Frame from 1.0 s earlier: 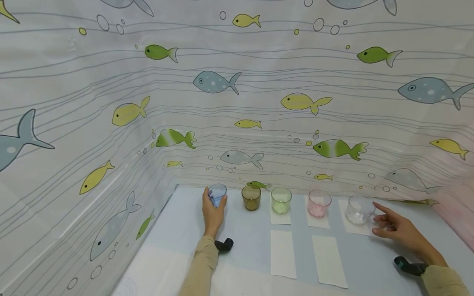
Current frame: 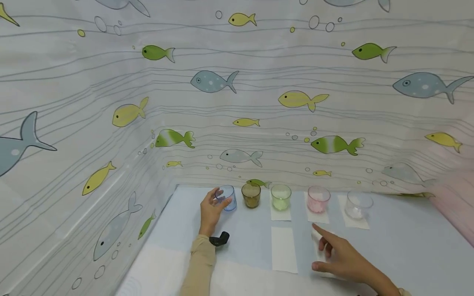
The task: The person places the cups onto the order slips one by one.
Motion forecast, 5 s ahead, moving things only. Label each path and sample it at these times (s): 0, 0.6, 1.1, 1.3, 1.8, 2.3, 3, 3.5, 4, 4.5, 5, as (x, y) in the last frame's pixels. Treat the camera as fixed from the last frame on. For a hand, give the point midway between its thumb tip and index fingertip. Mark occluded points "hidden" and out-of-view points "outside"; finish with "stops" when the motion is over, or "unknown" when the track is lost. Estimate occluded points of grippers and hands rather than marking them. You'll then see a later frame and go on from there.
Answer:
blue transparent cup: (227, 198) (236, 191) (250, 194) (256, 201) (271, 216) (278, 223) (283, 234) stops
left hand: (220, 194) (230, 188) (245, 192) (252, 198) (267, 214) (274, 221) (279, 232) (279, 236) stops
right hand: (310, 246) (291, 250) (285, 250) (285, 251) (285, 252) (285, 252) (288, 254) (289, 255) (292, 244) (337, 243) (341, 252)

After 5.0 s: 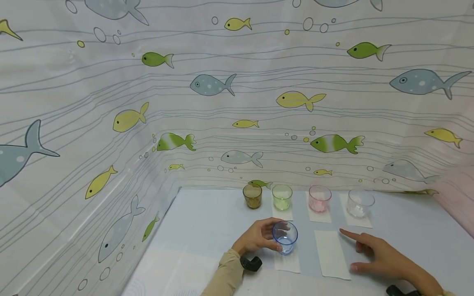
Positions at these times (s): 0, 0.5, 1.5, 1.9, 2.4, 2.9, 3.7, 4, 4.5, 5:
brown transparent cup: (253, 196) (253, 196) (253, 196) (253, 196) (253, 196) (252, 196) (251, 196) (250, 192) (266, 186) (298, 202)
left hand: (280, 238) (279, 238) (256, 210) (237, 203) (240, 199) (247, 193) (249, 191) (247, 186) (265, 182) (299, 200)

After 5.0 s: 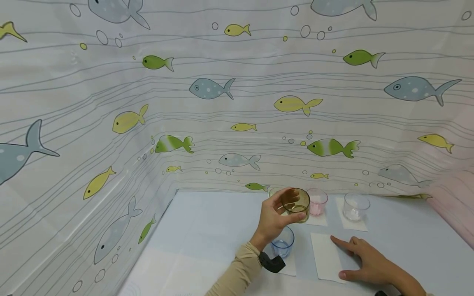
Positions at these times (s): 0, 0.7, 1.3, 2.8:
brown transparent cup: (295, 204) (320, 225) (328, 241) (327, 242)
left hand: (296, 202) (321, 223) (330, 239) (329, 242)
right hand: (331, 256) (332, 257) (336, 262) (338, 265)

